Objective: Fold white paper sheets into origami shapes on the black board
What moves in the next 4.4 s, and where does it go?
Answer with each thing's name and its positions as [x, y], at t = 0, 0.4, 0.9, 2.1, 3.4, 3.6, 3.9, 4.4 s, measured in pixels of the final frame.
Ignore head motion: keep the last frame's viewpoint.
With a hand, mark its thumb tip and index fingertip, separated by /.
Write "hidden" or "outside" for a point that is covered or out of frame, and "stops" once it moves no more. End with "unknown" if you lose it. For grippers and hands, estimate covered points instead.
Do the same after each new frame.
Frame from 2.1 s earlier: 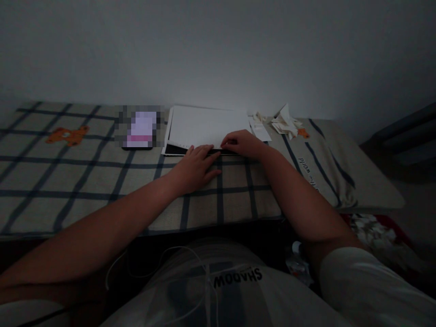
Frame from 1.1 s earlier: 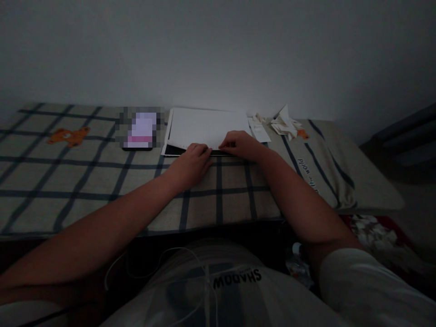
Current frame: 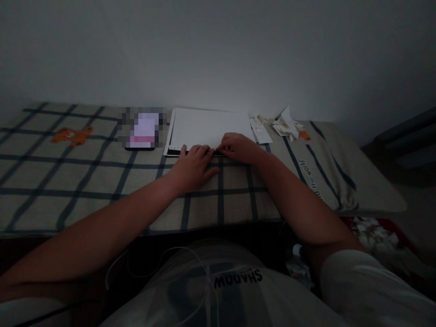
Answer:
right hand: [220, 152]/[217, 154] [220, 152]/[217, 153] [221, 152]/[217, 154] [223, 152]/[216, 153] [226, 152]/[219, 153] [226, 152]/[219, 154] [229, 154]/[219, 154] [230, 155]/[218, 154]

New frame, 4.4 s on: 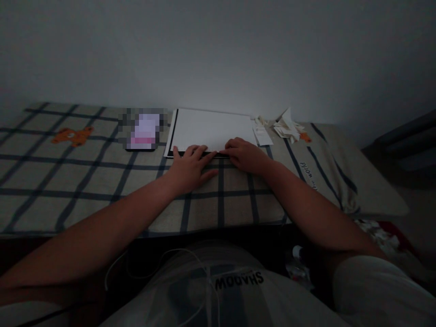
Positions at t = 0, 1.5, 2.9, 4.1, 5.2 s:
right hand: [230, 156]/[219, 155] [226, 158]/[220, 154] [242, 160]/[235, 149] [228, 166]/[230, 151] [231, 165]/[233, 151]

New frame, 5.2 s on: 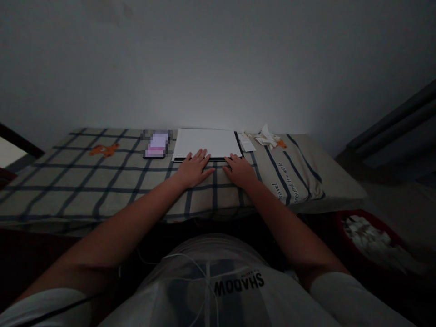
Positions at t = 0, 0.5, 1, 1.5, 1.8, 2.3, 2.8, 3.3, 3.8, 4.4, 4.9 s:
left hand: [213, 170]/[210, 156] [216, 171]/[213, 157] [216, 170]/[212, 157] [215, 169]/[212, 157] [206, 168]/[204, 156] [203, 167]/[199, 154] [220, 170]/[216, 156] [217, 167]/[214, 156] [204, 166]/[202, 157] [202, 169]/[199, 156] [202, 170]/[199, 156]
right hand: [223, 168]/[225, 157] [219, 166]/[220, 152] [217, 167]/[219, 156] [223, 167]/[225, 156] [223, 167]/[225, 157] [224, 166]/[232, 155] [222, 166]/[228, 154] [218, 166]/[220, 156] [225, 165]/[230, 156] [229, 164]/[233, 158] [208, 160]/[205, 160]

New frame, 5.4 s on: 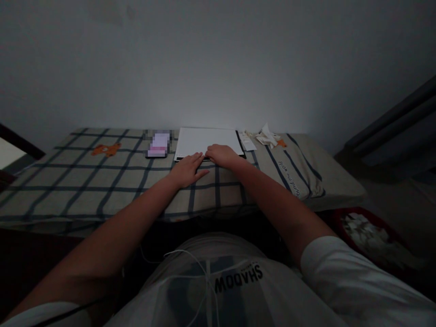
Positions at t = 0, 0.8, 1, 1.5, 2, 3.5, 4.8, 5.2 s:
left hand: [209, 172]/[205, 156] [220, 167]/[209, 159] [224, 165]/[215, 158] [230, 169]/[227, 157] [236, 169]/[232, 157] [205, 171]/[204, 159] [219, 170]/[214, 155] [223, 170]/[216, 156]
right hand: [210, 156]/[210, 157] [228, 157]/[226, 158] [229, 157]/[227, 158] [230, 157]/[230, 158] [240, 156]/[238, 158] [234, 161]/[232, 161] [219, 157]/[218, 157] [221, 157]/[219, 158]

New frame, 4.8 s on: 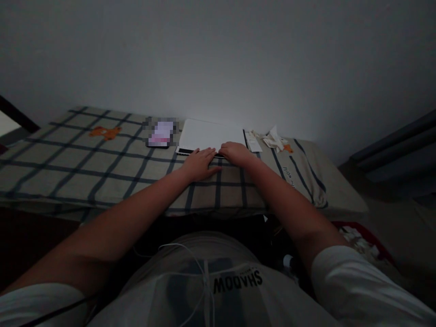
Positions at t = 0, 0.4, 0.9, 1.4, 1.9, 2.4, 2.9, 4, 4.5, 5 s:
left hand: [222, 168]/[218, 152] [226, 168]/[220, 153] [230, 169]/[226, 154] [232, 169]/[228, 153] [230, 167]/[225, 153] [217, 165]/[213, 152] [199, 163]/[194, 151] [219, 167]/[212, 151] [220, 166]/[214, 152] [220, 166]/[215, 154]
right hand: [223, 154]/[221, 154] [225, 155]/[223, 155] [238, 156]/[235, 157] [251, 157]/[249, 158] [232, 156]/[229, 157] [232, 155]/[231, 158] [232, 156]/[231, 159] [231, 159]/[228, 157] [226, 152]/[224, 151] [219, 155]/[216, 155]

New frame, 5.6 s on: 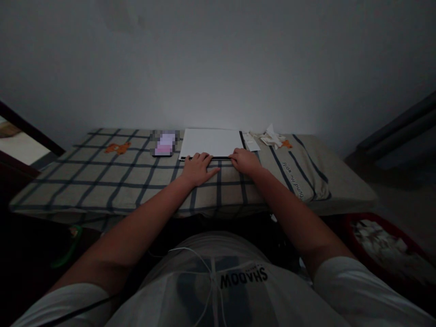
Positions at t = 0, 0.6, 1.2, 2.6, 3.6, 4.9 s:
left hand: [219, 169]/[214, 157] [213, 169]/[208, 156] [214, 168]/[208, 156] [212, 164]/[195, 162] [203, 162]/[192, 160] [202, 131]/[203, 132]
right hand: [232, 159]/[229, 158] [217, 160]/[214, 158] [216, 162]/[215, 157] [239, 161]/[238, 160] unknown

